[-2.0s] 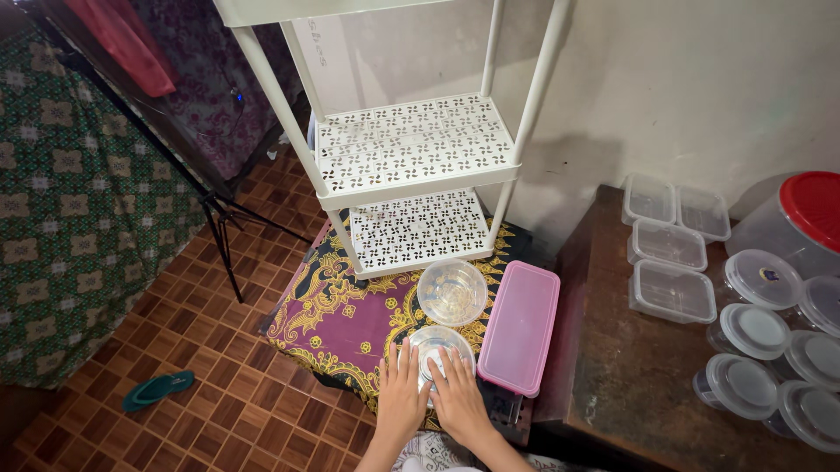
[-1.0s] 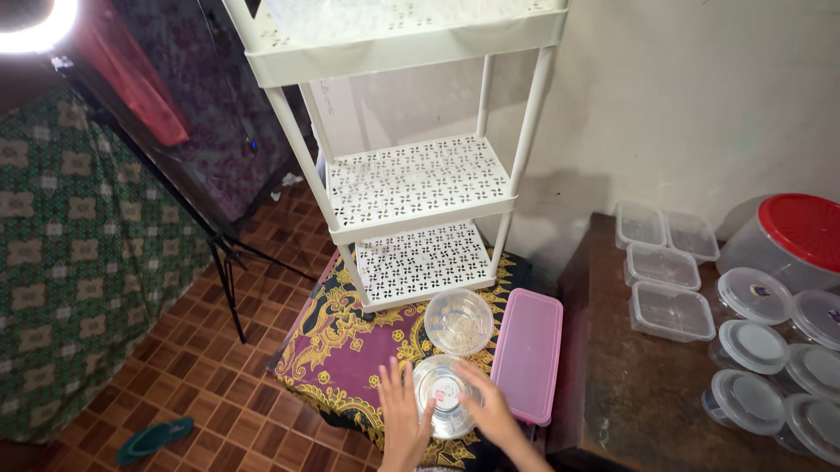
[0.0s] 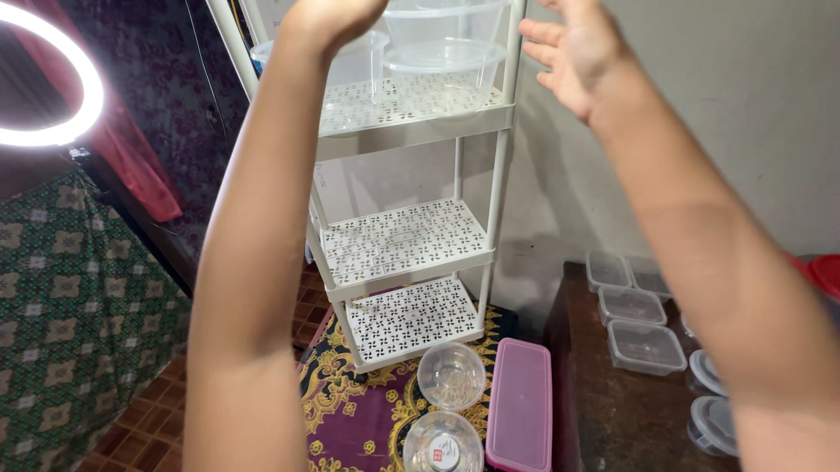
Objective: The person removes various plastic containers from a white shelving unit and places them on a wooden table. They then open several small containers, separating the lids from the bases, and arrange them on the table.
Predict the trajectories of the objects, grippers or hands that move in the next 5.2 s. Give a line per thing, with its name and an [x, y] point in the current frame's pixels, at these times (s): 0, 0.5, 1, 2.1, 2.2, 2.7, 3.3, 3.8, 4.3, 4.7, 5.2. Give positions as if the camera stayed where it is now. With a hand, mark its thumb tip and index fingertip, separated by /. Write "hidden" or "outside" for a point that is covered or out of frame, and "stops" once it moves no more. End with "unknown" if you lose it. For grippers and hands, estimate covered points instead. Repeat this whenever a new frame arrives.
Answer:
round clear lidded container: [444, 26] [442, 34] [448, 20] [460, 450] [458, 453] [407, 417] [363, 398] [367, 393] [367, 393] [361, 401] [361, 401]
right hand: outside outside/[501, 5] outside [512, 449]/[515, 424] [509, 454]/[515, 427] outside/[442, 442] [383, 446]/[377, 419] [389, 444]/[384, 425] [391, 444]/[382, 423] [403, 400]/[393, 378] [501, 150]/[513, 112]

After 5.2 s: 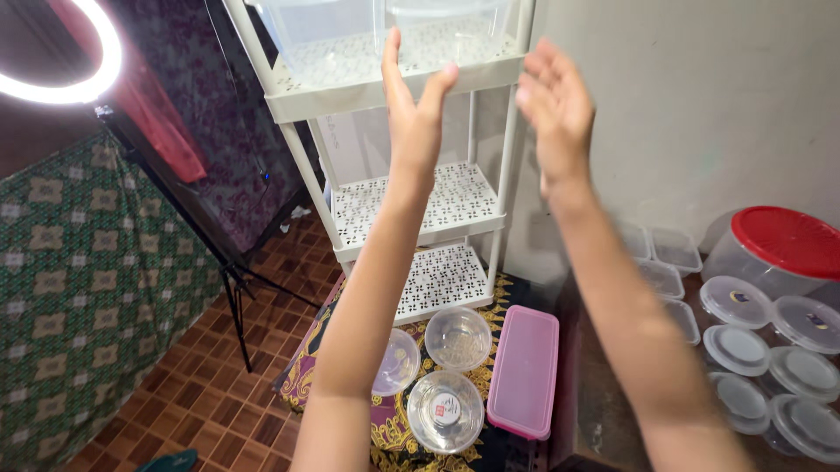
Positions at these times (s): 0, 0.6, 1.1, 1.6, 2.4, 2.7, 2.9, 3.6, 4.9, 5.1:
round clear lidded container: [449, 29] [463, 15] [472, 29] [518, 105] [393, 302] [328, 345] [305, 355] [321, 333] [308, 340] [306, 341]
left hand: [451, 67]/[394, 25] [470, 15]/outside [473, 60]/[409, 26] [533, 224]/[460, 131] [376, 336]/[361, 318] [314, 379]/[290, 362] [295, 386]/[272, 375] [314, 356]/[295, 349] [361, 99]/[272, 22] [374, 47]/outside
right hand: [524, 93]/[541, 49] [534, 4]/outside [552, 17]/outside [614, 117]/[584, 98] [432, 340]/[429, 317] [411, 361]/[407, 334] [443, 358]/[438, 335] [498, 353]/[479, 346] [516, 28]/[485, 31] outside

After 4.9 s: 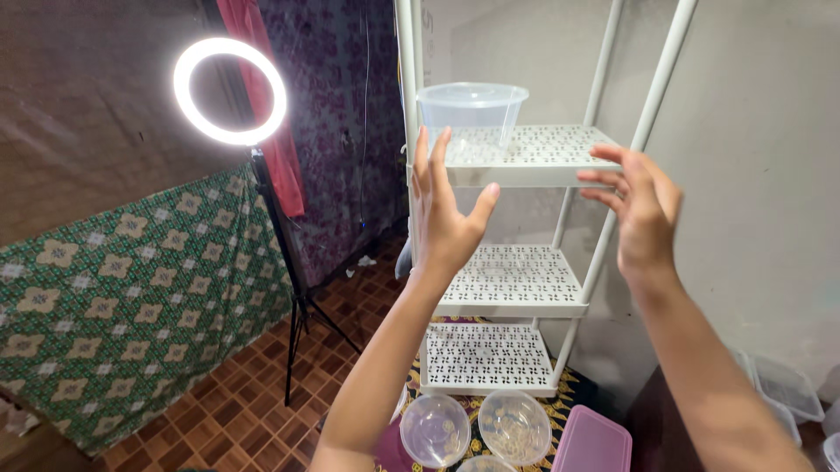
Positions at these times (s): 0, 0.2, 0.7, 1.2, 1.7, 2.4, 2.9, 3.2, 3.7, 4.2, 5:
deep round clear lidded container: [471, 121] [471, 121] [469, 127] [494, 113] [600, 306] outside [436, 451] [393, 448] [367, 461] [376, 461] [385, 461]
left hand: [495, 191]/[444, 133] [513, 156]/[450, 99] [510, 158]/[457, 112] [509, 186]/[456, 135] [442, 368]/[425, 323] outside/[465, 439] [400, 455]/[398, 433] [361, 465]/[351, 449] outside outside outside
right hand: [636, 156]/[602, 152] [602, 105]/[585, 101] [525, 140]/[510, 100] [535, 134]/[542, 125] [682, 335]/[688, 320] outside outside outside outside outside outside

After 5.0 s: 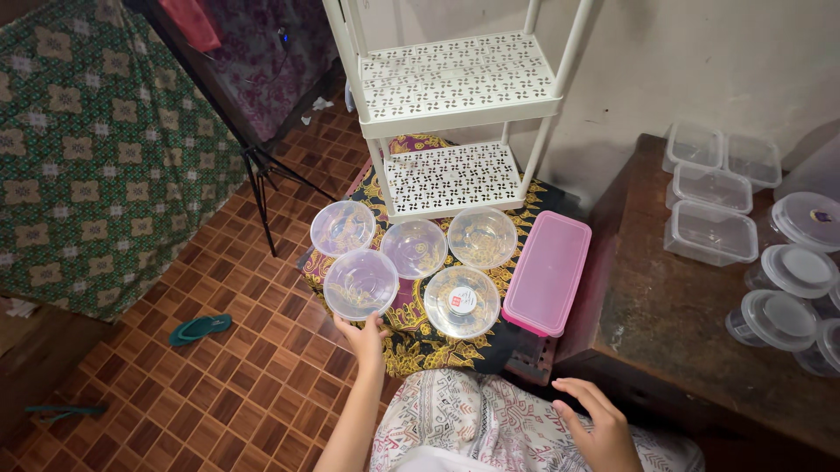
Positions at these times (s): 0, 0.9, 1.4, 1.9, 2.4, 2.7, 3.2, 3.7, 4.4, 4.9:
deep round clear lidded container: [361, 285] [409, 286] stops
small clear plastic cup: [751, 324] [751, 324] [751, 324] [751, 324] [734, 328] [667, 320] [657, 317] [653, 317] [635, 293] [622, 303]
small round clear lid: [780, 319] [780, 319] [780, 319] [780, 319] [764, 321] [689, 313] [682, 310] [677, 308] [680, 304] [663, 311]
left hand: [375, 313]/[339, 306] [470, 351]/[414, 329] [499, 352]/[482, 326] [570, 444]/[590, 387] [514, 408]/[512, 356] [574, 407]/[584, 351] [667, 331]/[679, 279] [660, 324]/[672, 305] [665, 324]/[665, 282] [665, 308]/[654, 286]
right hand: [557, 404]/[560, 385] [645, 414]/[668, 396] [731, 449]/[777, 431] [795, 383]/outside [758, 344]/[779, 308] [686, 334]/[698, 305] [662, 319]/[699, 307] [652, 312]/[691, 306] [686, 302]/[698, 298] [692, 321]/[718, 290]

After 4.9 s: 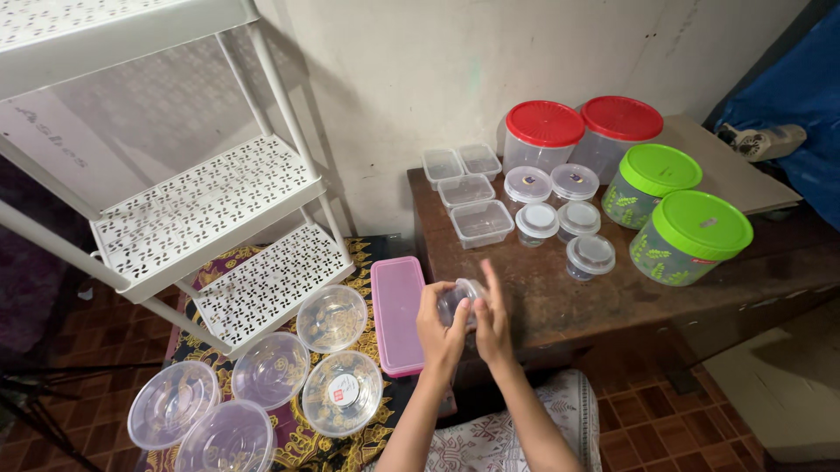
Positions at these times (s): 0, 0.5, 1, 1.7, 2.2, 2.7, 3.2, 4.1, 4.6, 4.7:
small clear plastic cup: [455, 305] [444, 311] [441, 293] [475, 288] stops
small round clear lid: [471, 300] [479, 306] [500, 287] [660, 290] [643, 284] stops
small clear plastic cup: [584, 265] [584, 265] [584, 265] [584, 265] [584, 265] [584, 265] [584, 265] [558, 288] [522, 326] [508, 338]
small round clear lid: [592, 253] [592, 253] [592, 253] [592, 253] [592, 253] [592, 253] [592, 253] [581, 285] [545, 322] [529, 334]
left hand: [465, 300]/[451, 287] [439, 301]/[442, 294] [448, 296]/[416, 274] [485, 304]/[456, 271] [489, 306]/[461, 276] [491, 310]/[453, 270] [487, 309]/[450, 271] [490, 313]/[452, 270] [532, 362]/[502, 305] [532, 366]/[501, 306]
right hand: [483, 300]/[488, 266] [508, 293]/[478, 284] [496, 294]/[512, 266] [632, 289]/[679, 296] [613, 288]/[653, 280] [612, 289]/[671, 274] [583, 264]/[614, 239] [566, 301]/[590, 289] [539, 340]/[557, 332] [522, 356]/[538, 336]

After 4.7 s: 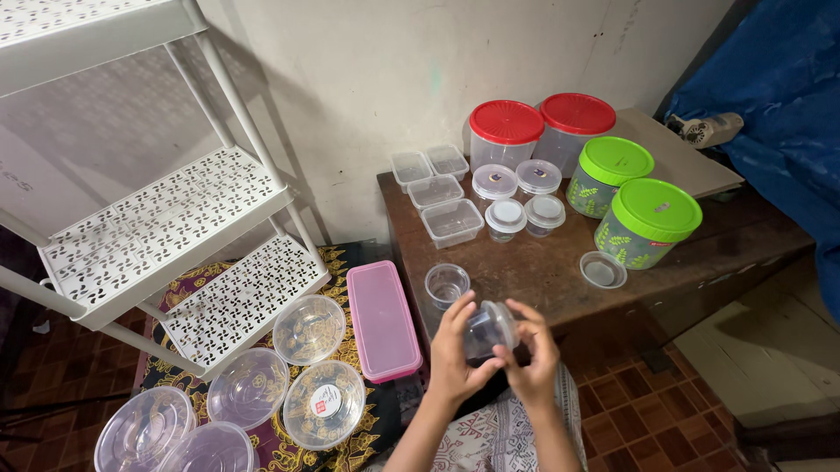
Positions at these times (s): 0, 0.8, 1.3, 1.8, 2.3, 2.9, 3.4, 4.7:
small clear plastic cup: [482, 333] [478, 352] [478, 352] [466, 340] [465, 341] [462, 342] [453, 322] [463, 324]
small round clear lid: [501, 326] [497, 344] [498, 344] [486, 333] [484, 336] [502, 338] [542, 316] [612, 265]
left hand: [505, 358]/[471, 302] [482, 348]/[475, 332] [482, 349]/[477, 333] [468, 334]/[464, 322] [467, 331]/[463, 323] [454, 329]/[462, 322] [435, 327]/[436, 306] [466, 343]/[439, 301]
right hand: [496, 349]/[511, 328] [510, 357]/[500, 320] [517, 358]/[501, 320] [503, 335]/[488, 308] [498, 328]/[486, 309] [537, 323]/[501, 307] [557, 317]/[553, 293] [532, 262]/[535, 246]

